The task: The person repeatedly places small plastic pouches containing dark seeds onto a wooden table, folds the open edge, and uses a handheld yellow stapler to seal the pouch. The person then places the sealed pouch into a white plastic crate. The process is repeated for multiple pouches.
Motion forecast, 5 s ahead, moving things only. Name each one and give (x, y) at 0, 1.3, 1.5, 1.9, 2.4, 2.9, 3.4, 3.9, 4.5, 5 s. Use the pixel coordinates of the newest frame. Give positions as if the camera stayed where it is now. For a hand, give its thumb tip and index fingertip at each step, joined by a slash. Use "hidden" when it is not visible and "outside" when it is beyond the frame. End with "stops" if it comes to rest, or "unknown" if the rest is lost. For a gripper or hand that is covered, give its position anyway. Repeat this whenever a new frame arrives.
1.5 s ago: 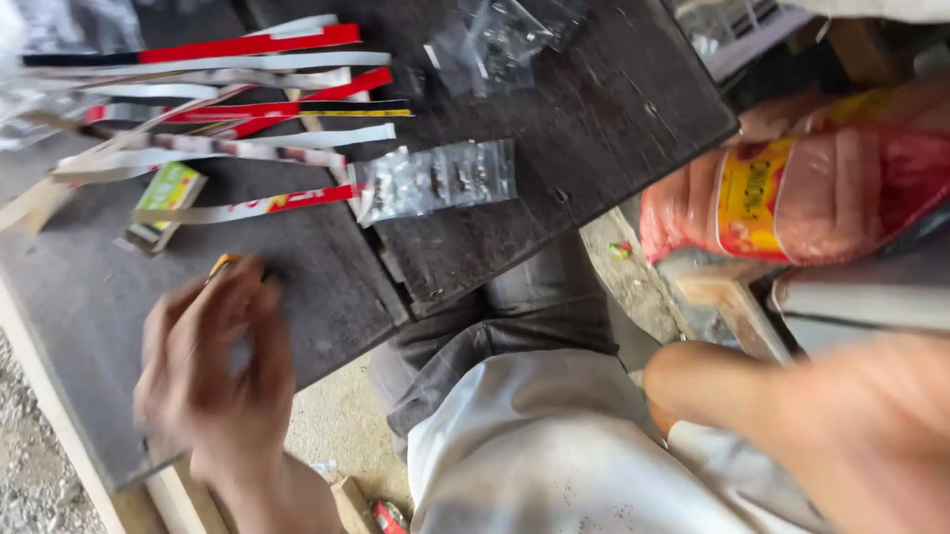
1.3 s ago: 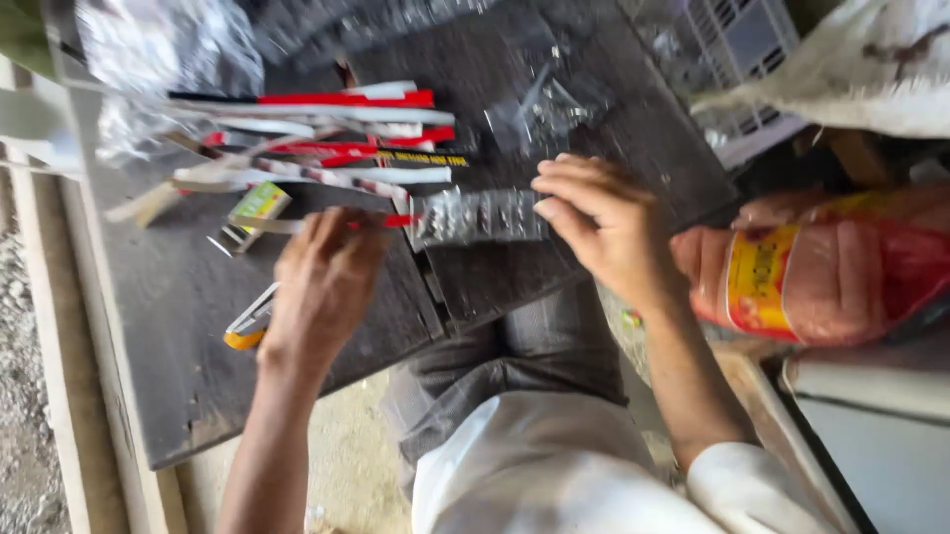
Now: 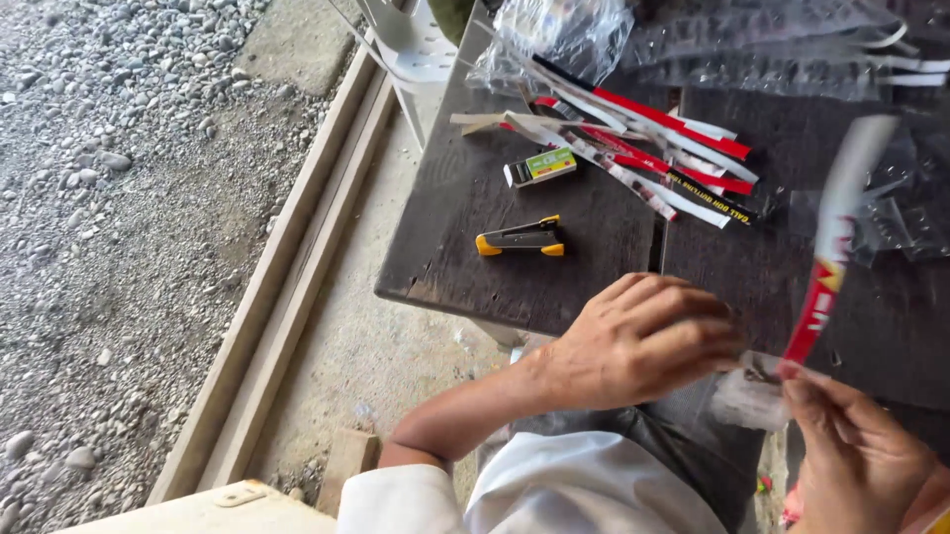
red and white cardboard strip with stapled pouches: (787, 368) (874, 426) (866, 422) (833, 413) (797, 401) (727, 390) (722, 367) (719, 401) (712, 396) (703, 393)
small clear seed pouch: hidden (859, 183) (839, 166) (760, 231) (731, 348) (771, 400) (715, 420) (707, 413) (694, 415) (714, 412)
left hand: (730, 371)/(748, 347) (852, 201)/(870, 166) (828, 171)/(844, 134) (755, 227)/(756, 220) (687, 361)/(743, 337) (745, 390)/(754, 394) (732, 404)/(728, 395) (716, 422)/(716, 385) (636, 410)/(632, 396) (727, 401)/(714, 393)
right hand: (780, 383)/(782, 371) (866, 445)/(862, 436) (860, 440)/(853, 432) (828, 426)/(822, 425) (802, 412)/(791, 401) (746, 407)/(721, 393) (714, 417)/(700, 408) (726, 417)/(722, 408) (720, 413)/(709, 402) (727, 415)/(700, 406)

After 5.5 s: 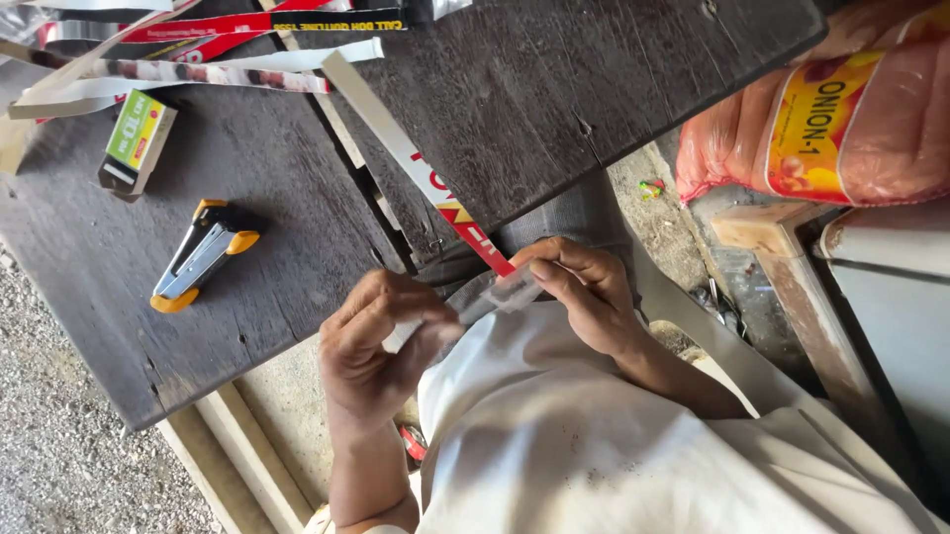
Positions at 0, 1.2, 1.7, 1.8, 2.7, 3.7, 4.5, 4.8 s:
yellow and black stapler: (202, 257) (202, 257) (212, 251) (228, 258) (467, 300) (469, 309) (478, 306) (478, 302)
red and white cardboard strip with stapled pouches: (505, 270) (499, 278) (509, 279) (514, 277) (505, 266) (491, 280) stops
left hand: (462, 309)/(461, 310) (460, 308)/(444, 284) (245, 264)/(184, 221) (254, 267)/(198, 235) (475, 333)/(446, 271) (481, 331)/(463, 275) (486, 318)/(472, 284) (487, 309)/(476, 289)
right hand: (537, 272)/(513, 270) (523, 279)/(502, 277) (537, 275)/(520, 290) (541, 270)/(525, 288) (541, 275)/(525, 269) (526, 294)/(510, 286) (507, 328)/(495, 268) (511, 315)/(502, 281)

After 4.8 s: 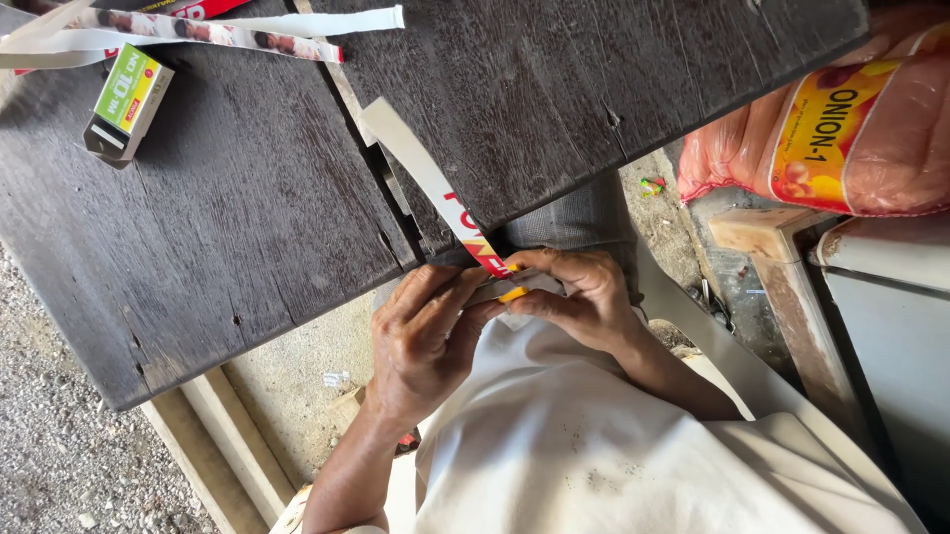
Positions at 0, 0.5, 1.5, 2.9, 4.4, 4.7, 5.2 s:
yellow and black stapler: (493, 289) (293, 254) (214, 220) stops
red and white cardboard strip with stapled pouches: (497, 268) (519, 267) (623, 214) (545, 243) (501, 268) (496, 270) (497, 275)
small clear seed pouch: hidden hidden outside (486, 290) (506, 304) (511, 295) (504, 297)
left hand: (501, 297)/(490, 276) (315, 273)/(272, 226) (435, 4)/outside (455, 304)/(463, 288) (480, 320)/(484, 303) (491, 289)/(483, 278) (490, 297)/(477, 282)
right hand: (519, 304)/(512, 268) (526, 301)/(520, 268) (617, 227)/(616, 217) (552, 253)/(543, 243) (528, 264)/(505, 274) (537, 271)/(513, 279) (524, 277)/(508, 281)

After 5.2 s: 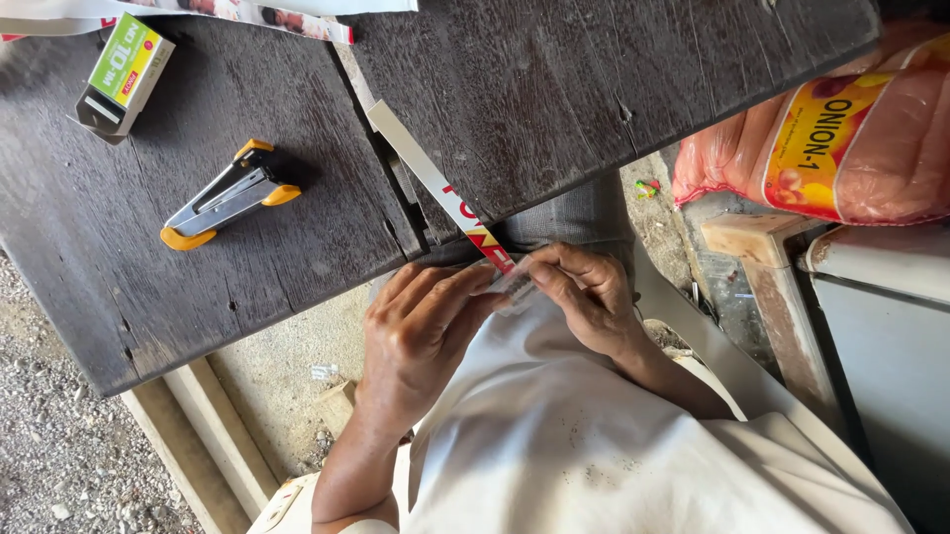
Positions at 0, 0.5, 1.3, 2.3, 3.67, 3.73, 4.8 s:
yellow and black stapler: (230, 196) (244, 176) (511, 267) (512, 289) (502, 285) (485, 288) (205, 167)
red and white cardboard strip with stapled pouches: (506, 267) (525, 253) (556, 236) (521, 262) (499, 260) (502, 264) (622, 167)
small clear seed pouch: (512, 289) (523, 278) (549, 257) (537, 276) (544, 280) (542, 279) (586, 196)
left hand: (500, 289)/(487, 273) (262, 184)/(210, 128) (514, 299)/(492, 227) (517, 312)/(512, 250) (504, 296)/(496, 268) (490, 304)/(482, 266) unknown
right hand: (531, 270)/(515, 274) (553, 259)/(530, 264) (588, 250)/(564, 245) (563, 279)/(543, 261) (516, 315)/(513, 255) (518, 306)/(517, 253) (631, 196)/(609, 179)

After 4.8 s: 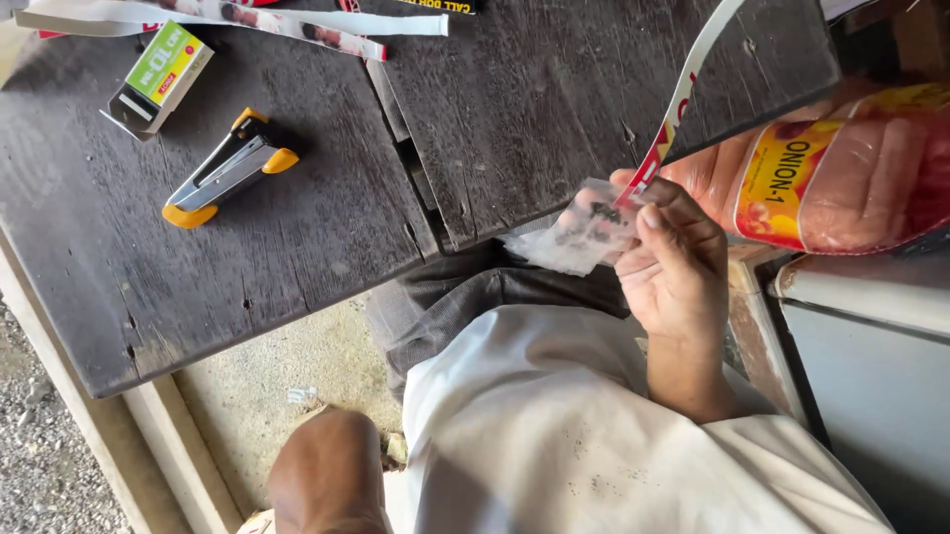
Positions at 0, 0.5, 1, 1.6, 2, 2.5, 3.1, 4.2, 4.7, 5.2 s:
yellow and black stapler: (229, 169) (229, 169) (229, 169) (229, 169) (229, 169) (229, 169) (229, 169) (229, 169) (239, 163) (439, 290)
red and white cardboard strip with stapled pouches: (635, 188) (639, 181) (718, 201) (696, 210) (684, 202) (591, 210) (533, 233) (537, 251) (541, 263) (562, 259)
small clear seed pouch: hidden hidden hidden outside outside (579, 250) (553, 262) (548, 284) (544, 287) (561, 280)
right hand: (644, 214)/(623, 199) (653, 199)/(625, 152) (709, 230)/(728, 204) (690, 237)/(680, 212) (677, 229)/(672, 206) (612, 219)/(601, 202) (577, 254)/(555, 243) (556, 266)/(542, 264) (571, 269)/(550, 268) (593, 269)/(576, 263)

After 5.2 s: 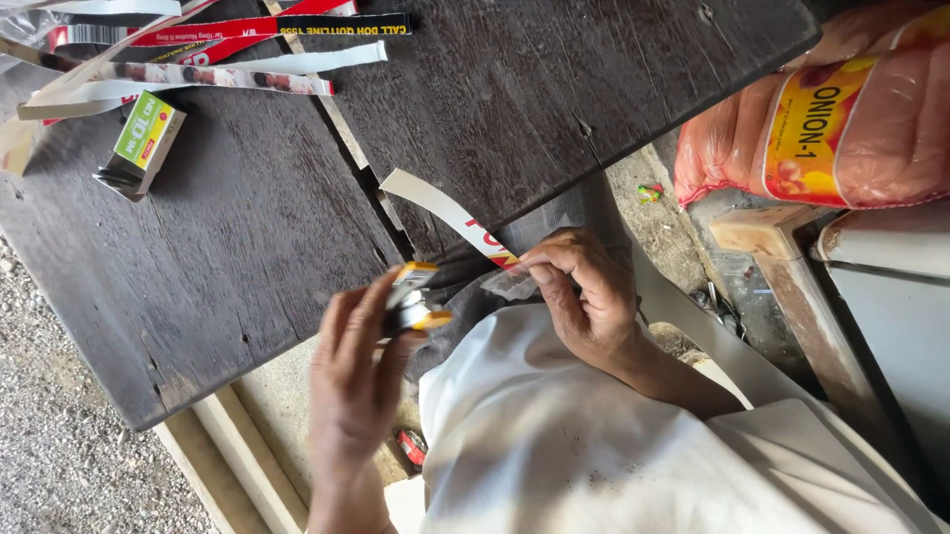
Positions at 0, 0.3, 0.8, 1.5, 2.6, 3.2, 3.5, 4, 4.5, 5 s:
yellow and black stapler: (405, 303) (464, 292) (480, 298) (479, 285) (405, 302) (282, 264) (206, 241) stops
red and white cardboard strip with stapled pouches: (509, 263) (508, 260) (496, 262) (470, 266) (493, 269) (574, 232) (841, 245) (942, 168) (878, 150) (767, 192)
small clear seed pouch: hidden hidden hidden hidden hidden outside outside outside outside (471, 196)
left hand: (404, 332)/(379, 274) (473, 326)/(443, 264) (485, 327)/(459, 266) (495, 297)/(472, 265) (416, 336)/(397, 284) (317, 150)/(259, 78) outside outside outside (486, 240)/(444, 197)
right hand: (540, 269)/(526, 264) (541, 266)/(530, 256) (536, 268)/(523, 260) (516, 265)/(511, 262) (511, 298)/(501, 260) (580, 252)/(575, 237) (794, 248)/(775, 252) (946, 154)/outside (884, 127)/(880, 158) (766, 202)/(752, 203)

